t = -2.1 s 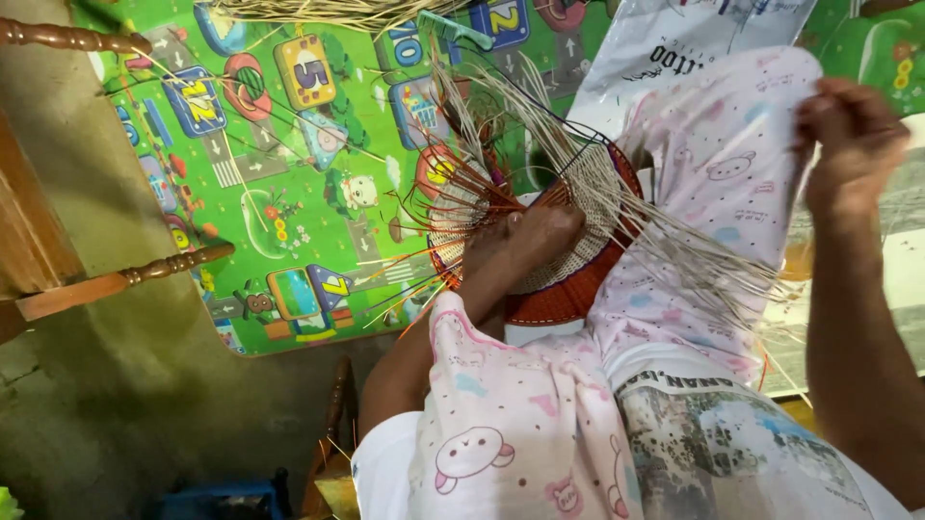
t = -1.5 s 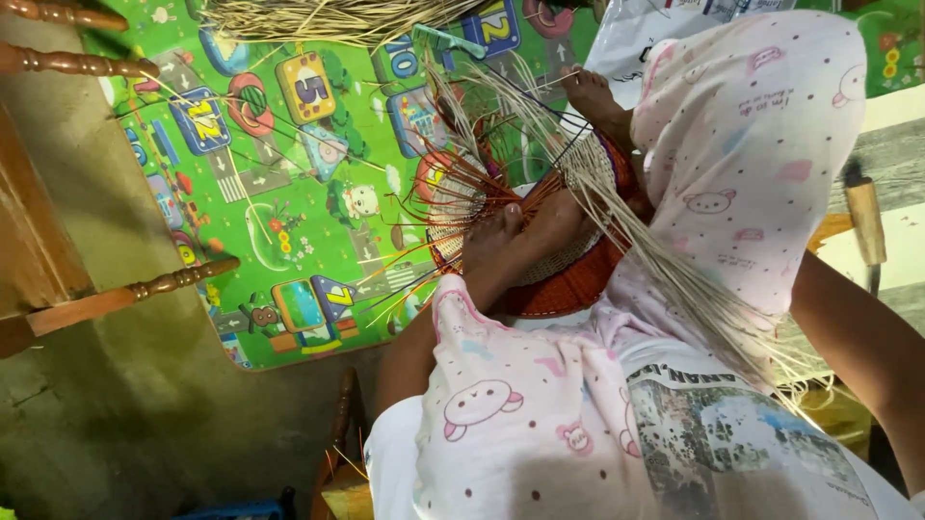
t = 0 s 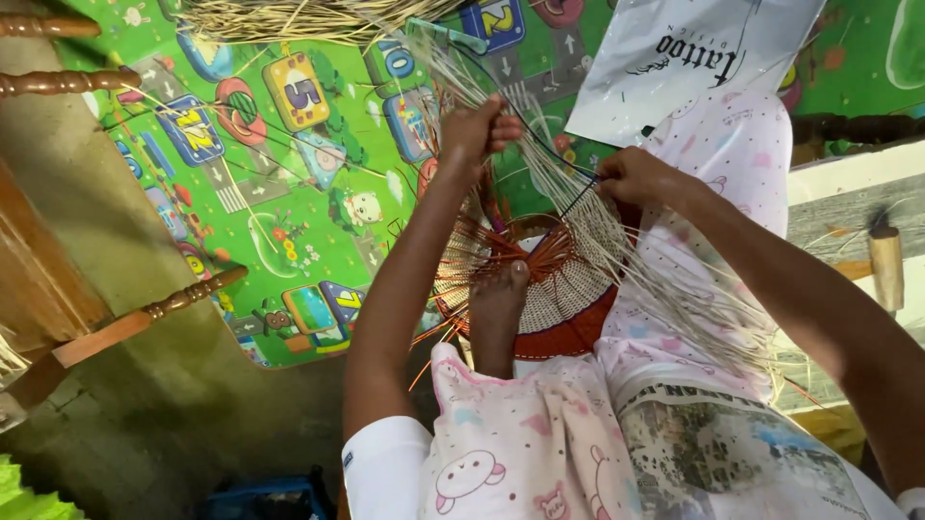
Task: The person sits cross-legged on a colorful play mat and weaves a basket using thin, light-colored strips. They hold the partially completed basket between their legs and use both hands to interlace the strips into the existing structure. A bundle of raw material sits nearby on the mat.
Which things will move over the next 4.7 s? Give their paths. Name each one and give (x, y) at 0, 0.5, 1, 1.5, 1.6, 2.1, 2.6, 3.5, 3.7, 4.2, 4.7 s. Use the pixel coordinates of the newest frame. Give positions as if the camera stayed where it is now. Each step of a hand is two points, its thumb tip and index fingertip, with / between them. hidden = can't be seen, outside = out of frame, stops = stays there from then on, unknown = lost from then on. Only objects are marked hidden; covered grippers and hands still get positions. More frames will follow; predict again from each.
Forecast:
partly woven red and cream basket with loose strips: (538, 274) (539, 276) (544, 293) stops
left hand: (499, 100)/(508, 111) (509, 150)/(507, 157) (559, 220)/(553, 223) (560, 231)/(560, 226) (560, 229)/(557, 225) (553, 226)/(553, 226) (567, 228)/(563, 226) (571, 225)/(568, 220) (566, 223)/(563, 218) (575, 221)/(559, 204) (583, 219)/(568, 199)
right hand: (597, 190)/(602, 195) (597, 174)/(596, 177) (578, 263)/(557, 244) (559, 216)/(564, 210) (556, 229)/(568, 212) (556, 275)/(593, 269) (564, 216)/(572, 191) (555, 215)/(558, 200) (566, 230)/(579, 214) (586, 219)/(592, 217) (587, 218)/(586, 209)

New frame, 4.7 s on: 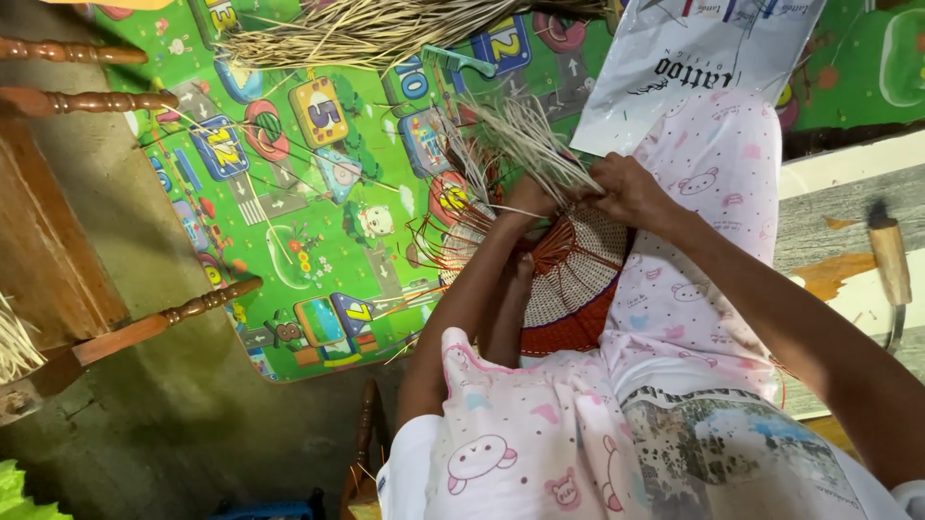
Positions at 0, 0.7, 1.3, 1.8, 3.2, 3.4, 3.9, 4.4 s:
right hand: (585, 198)/(584, 189) (580, 188)/(588, 183) (573, 182)/(581, 174) (583, 195)/(588, 189) (578, 183)/(584, 172) (589, 187)/(592, 179) (590, 195)/(592, 190) (591, 187)/(595, 183)

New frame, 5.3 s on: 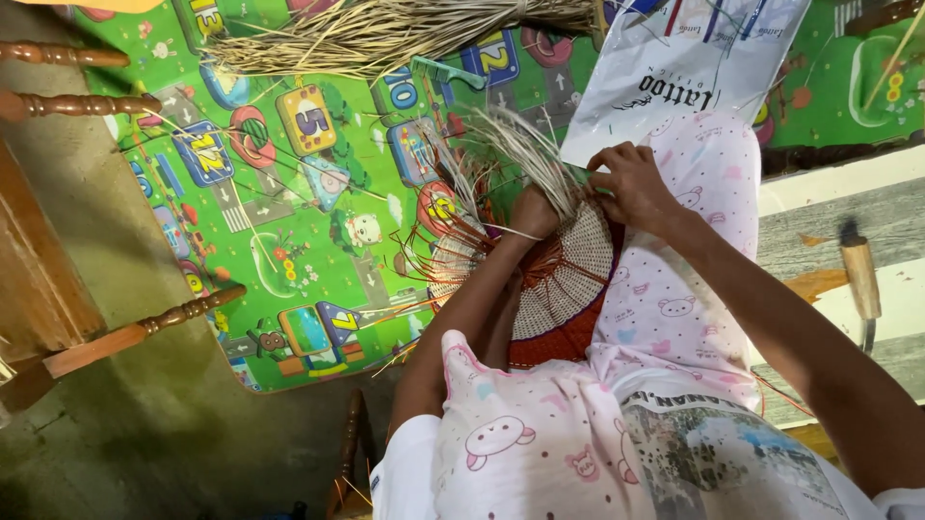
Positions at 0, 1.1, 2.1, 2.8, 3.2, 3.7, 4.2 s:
left hand: (580, 196)/(563, 196) (579, 182)/(563, 199) (456, 120)/(469, 118) (524, 175)/(544, 135) (579, 205)/(582, 190) (583, 195)/(578, 188) (584, 187)/(577, 192)
right hand: (590, 198)/(588, 192) (572, 175)/(575, 159) (683, 279)/(669, 247) (779, 323)/(798, 286) (619, 204)/(604, 191) (592, 176)/(594, 169) (651, 48)/(636, 53)

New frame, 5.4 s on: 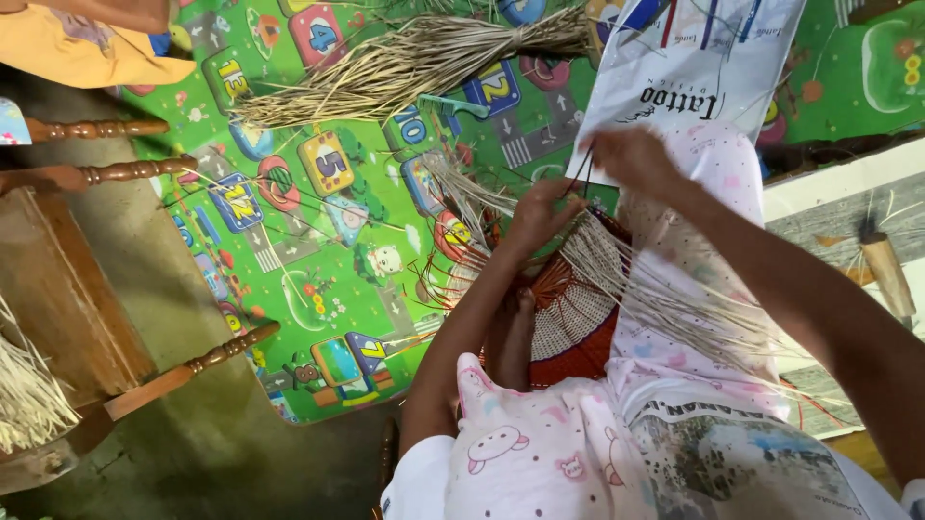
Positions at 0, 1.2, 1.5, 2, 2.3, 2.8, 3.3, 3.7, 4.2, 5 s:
left hand: (583, 197)/(581, 184) (576, 187)/(570, 190) (573, 206)/(568, 210) (536, 269)/(535, 280) (533, 274)/(532, 283) (475, 338)/(474, 332) (461, 413)/(466, 411) (395, 448)/(397, 453) (483, 249)/(481, 241) (444, 146)/(426, 135)
right hand: (599, 150)/(596, 152) (590, 213)/(584, 213) (585, 214)/(576, 206) (573, 219)/(569, 212) (552, 271)/(543, 259) (552, 296)/(548, 295) (558, 291)/(546, 285) (547, 290)/(535, 273) (535, 259)/(529, 246) (569, 195)/(569, 194)

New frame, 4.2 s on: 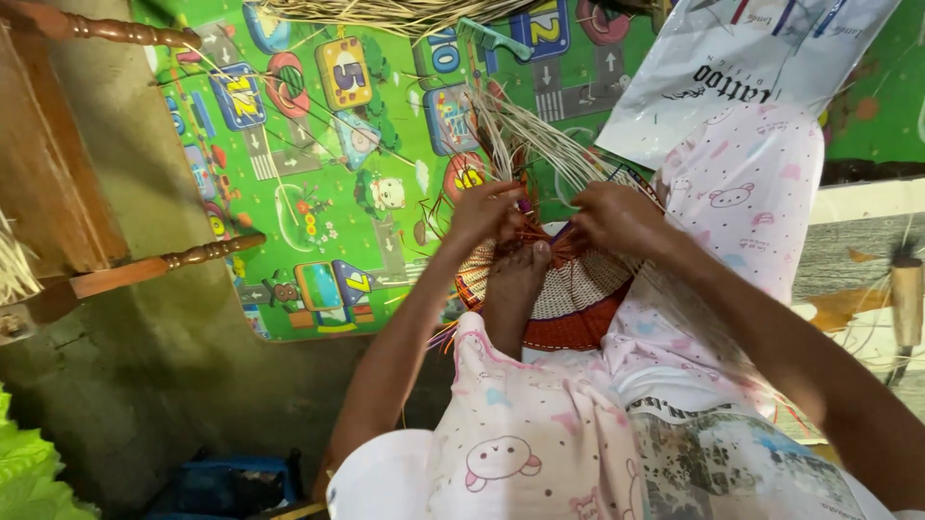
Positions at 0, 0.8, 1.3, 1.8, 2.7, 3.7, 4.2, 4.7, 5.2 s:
left hand: (517, 192)/(514, 186) (503, 66)/(481, 51) (579, 197)/(576, 189) (581, 202)/(575, 200) (585, 201)/(581, 201) (601, 200)/(587, 198) (601, 194)/(591, 181) (598, 197)/(596, 171) (599, 198)/(596, 174)
right hand: (571, 215)/(567, 199) (621, 154)/(619, 155) (619, 192)/(605, 171) (625, 130)/(615, 135) (586, 200)/(589, 185) (585, 188)/(604, 180) (590, 189)/(611, 180) (596, 187)/(602, 176) (594, 186)/(603, 178)

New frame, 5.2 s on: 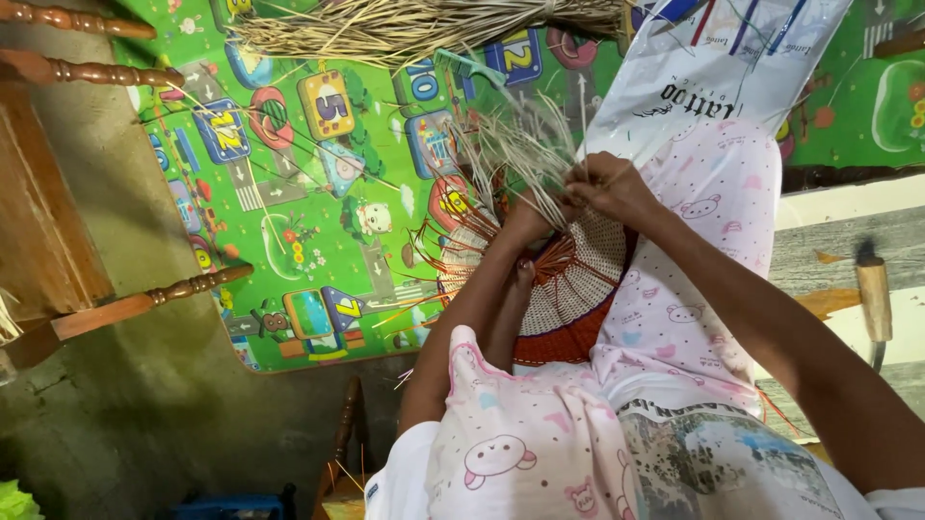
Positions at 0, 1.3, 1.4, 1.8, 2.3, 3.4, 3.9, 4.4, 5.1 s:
left hand: (574, 215)/(570, 192) (577, 207)/(572, 188) (575, 204)/(571, 187) (582, 208)/(576, 190) (583, 204)/(577, 188) (573, 197)/(567, 194) (577, 201)/(577, 200) (579, 201)/(577, 200) (580, 193)/(560, 200)
right hand: (568, 204)/(576, 197) (562, 179)/(566, 171) (575, 200)/(581, 190) (579, 197)/(582, 191) (575, 189)/(574, 183) (577, 181)/(577, 173) (578, 188)/(583, 179) (593, 193)/(595, 187) (589, 177)/(589, 172)

